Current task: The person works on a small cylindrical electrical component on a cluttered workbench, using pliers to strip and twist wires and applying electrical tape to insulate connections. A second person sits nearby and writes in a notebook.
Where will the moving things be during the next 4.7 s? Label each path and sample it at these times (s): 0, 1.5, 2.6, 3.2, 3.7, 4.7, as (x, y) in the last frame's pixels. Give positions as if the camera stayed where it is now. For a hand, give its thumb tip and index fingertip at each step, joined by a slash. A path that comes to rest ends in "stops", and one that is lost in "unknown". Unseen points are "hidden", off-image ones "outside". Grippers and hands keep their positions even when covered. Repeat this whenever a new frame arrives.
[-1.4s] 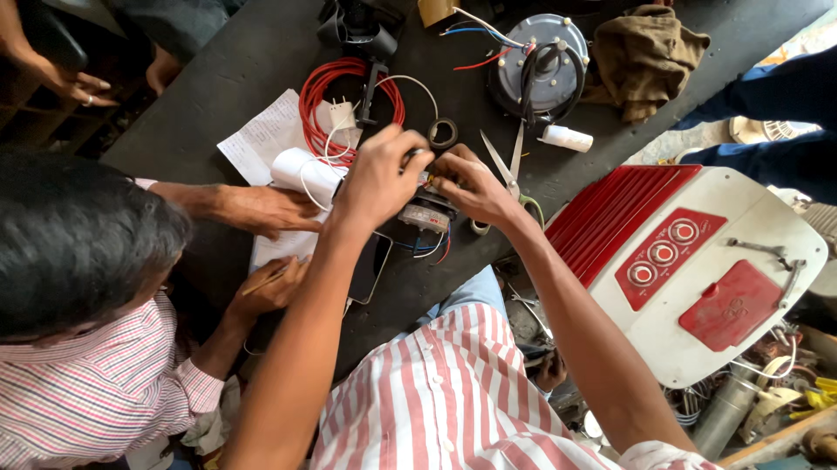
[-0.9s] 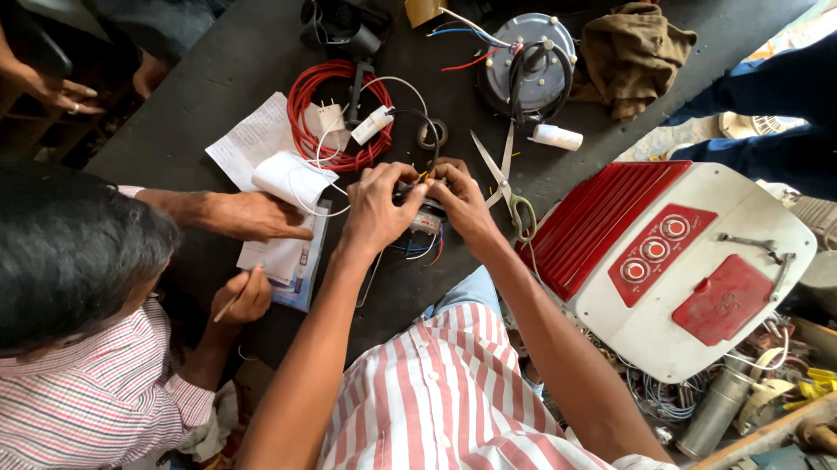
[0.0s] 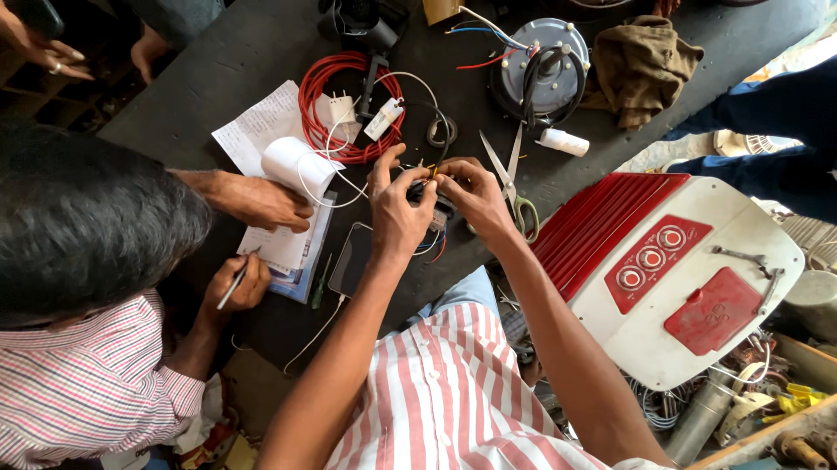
white cylindrical capacitor with lead: (383, 119) (379, 120) (398, 106) (399, 105) (404, 101) (410, 85)
black cable with yellow wire end: (445, 141) (446, 132) (457, 118) (456, 116) (460, 118) (464, 117)
left hand: (434, 185)/(425, 173) (425, 185)/(420, 173) (429, 163)/(416, 154) (436, 179)/(428, 170) (437, 179)/(433, 170) (431, 161)/(429, 165)
right hand: (439, 179)/(438, 177) (440, 165)/(453, 142) (443, 159)/(463, 145) (440, 156)/(461, 141) (443, 178)/(452, 151) (449, 175)/(463, 168)

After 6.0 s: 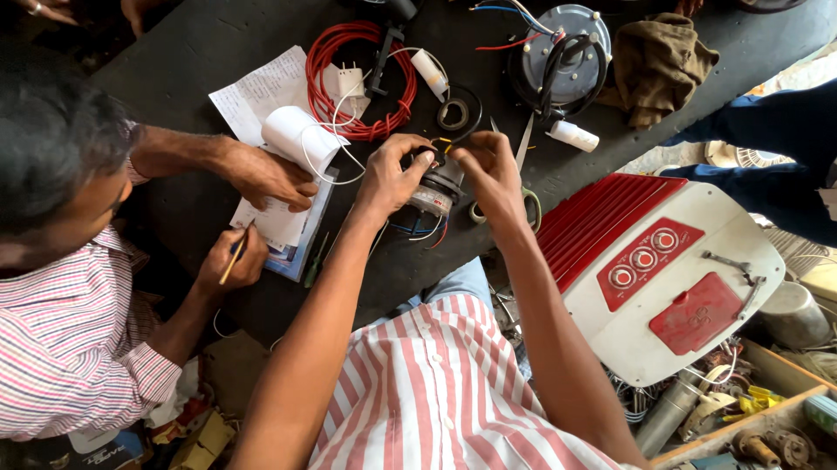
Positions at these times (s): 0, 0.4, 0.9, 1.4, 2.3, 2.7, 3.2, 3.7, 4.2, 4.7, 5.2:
left hand: (432, 155)/(429, 145) (433, 151)/(429, 142) (426, 156)/(421, 153) (434, 147)/(430, 140) (437, 149)/(420, 130) (443, 173)/(435, 153) (444, 158)/(440, 160) (436, 173)/(437, 156) (438, 163)/(434, 155) (443, 146)/(434, 146) (443, 150)/(435, 144)
right hand: (459, 151)/(471, 136) (442, 159)/(472, 131) (439, 154)/(463, 123) (448, 150)/(475, 127) (459, 169)/(464, 113) (448, 165)/(462, 129) (454, 163)/(483, 154) (448, 167)/(477, 162) (475, 151)/(493, 128) (461, 150)/(479, 115) (460, 143)/(480, 113)

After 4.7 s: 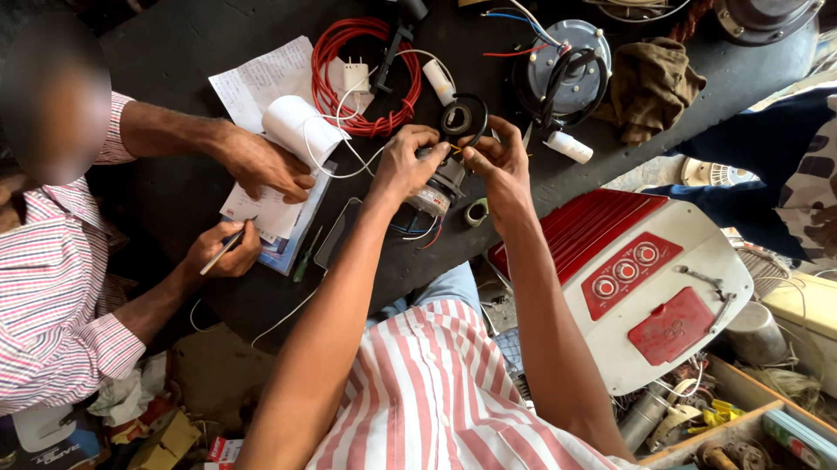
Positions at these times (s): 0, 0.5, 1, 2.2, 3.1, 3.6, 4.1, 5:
black cable with yellow wire end: (485, 115) (489, 114) (476, 112) (492, 120) (490, 114) (480, 108) (475, 101) (483, 114)
left hand: (445, 147)/(436, 147) (445, 151)/(437, 144) (449, 152)/(457, 141) (454, 153)/(451, 153) (445, 155)/(452, 134) (447, 146)/(448, 122) (434, 140)/(423, 128) (445, 163)/(442, 157)
right hand: (464, 150)/(484, 119) (464, 144)/(484, 118) (455, 167)/(480, 113) (458, 162)/(491, 151) (468, 168)/(477, 138) (465, 157)/(459, 124) (458, 157)/(465, 130) (470, 155)/(486, 134)

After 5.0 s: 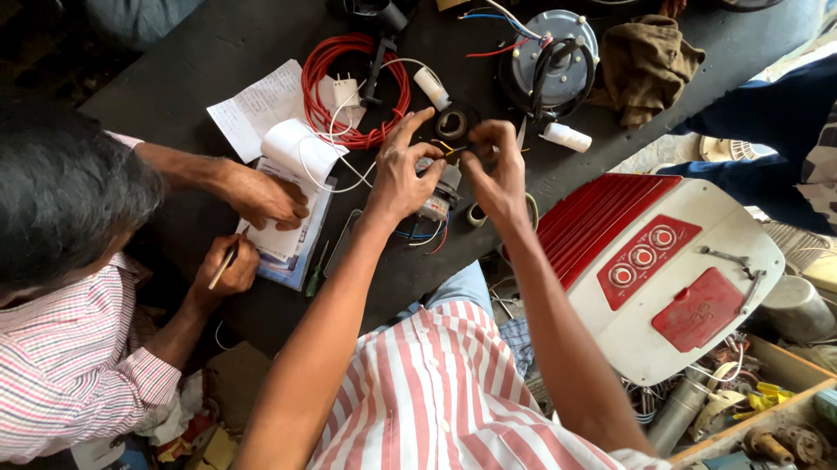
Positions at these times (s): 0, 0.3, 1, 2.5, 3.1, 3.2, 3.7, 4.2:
black cable with yellow wire end: (473, 115) (477, 119) (468, 111) (455, 109) (465, 109) (466, 110) (459, 105) (484, 124)
left hand: (441, 167)/(438, 161) (441, 167)/(443, 159) (440, 153)/(434, 158) (434, 161)/(432, 158) (443, 164)/(437, 142) (436, 165)/(429, 149) (442, 171)/(443, 162) (445, 155)/(444, 154)
right hand: (465, 157)/(479, 134) (452, 166)/(468, 137) (453, 166)/(479, 163) (446, 161)/(456, 132) (452, 162)/(459, 144) (451, 164)/(462, 145) (451, 157)/(462, 137) (449, 173)/(455, 167)

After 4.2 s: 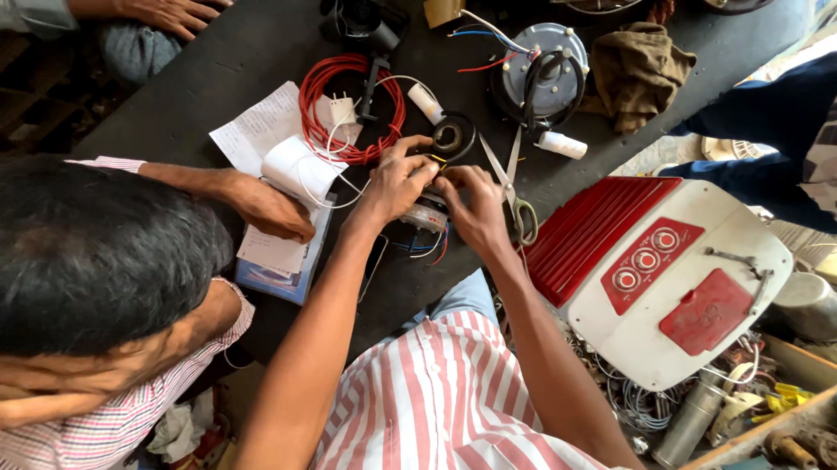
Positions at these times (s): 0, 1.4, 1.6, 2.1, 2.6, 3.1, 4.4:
black cable with yellow wire end: (472, 133) (466, 134) (466, 133) (450, 118) (449, 122) (447, 122) (441, 122)
left hand: (436, 166)/(436, 165) (429, 175)/(425, 170) (430, 175)/(425, 171) (420, 186)/(422, 177) (431, 192)/(419, 180) (429, 181)/(420, 169) (420, 175)/(423, 173)
right hand: (441, 183)/(448, 177) (440, 193)/(443, 183) (436, 195)/(436, 181) (452, 180)/(433, 161) (444, 186)/(440, 175) (432, 174)/(439, 173) (424, 186)/(425, 170)

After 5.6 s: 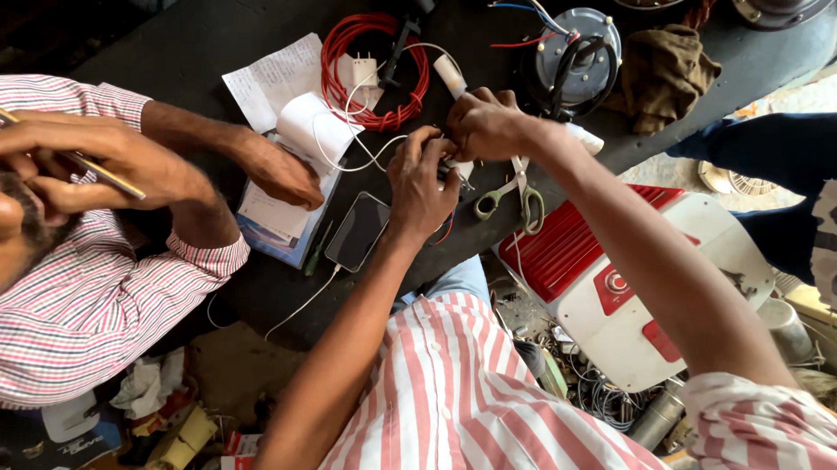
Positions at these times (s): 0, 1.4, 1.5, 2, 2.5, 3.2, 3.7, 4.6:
white cylindrical capacitor with lead: (450, 76) (480, 82) stops
left hand: (455, 174)/(449, 147) (480, 160)/(462, 150) (471, 160)/(461, 150) (459, 160)/(455, 155) (455, 153)/(455, 148) (425, 195)/(425, 190) (431, 201)/(428, 196) (437, 184)/(430, 175)
right hand: (465, 160)/(457, 149) (471, 148)/(471, 149) (472, 151)/(474, 145) (462, 142)/(468, 147) (470, 165)/(467, 146) (454, 159)/(452, 138) (462, 156)/(460, 133) (474, 145)/(481, 122)

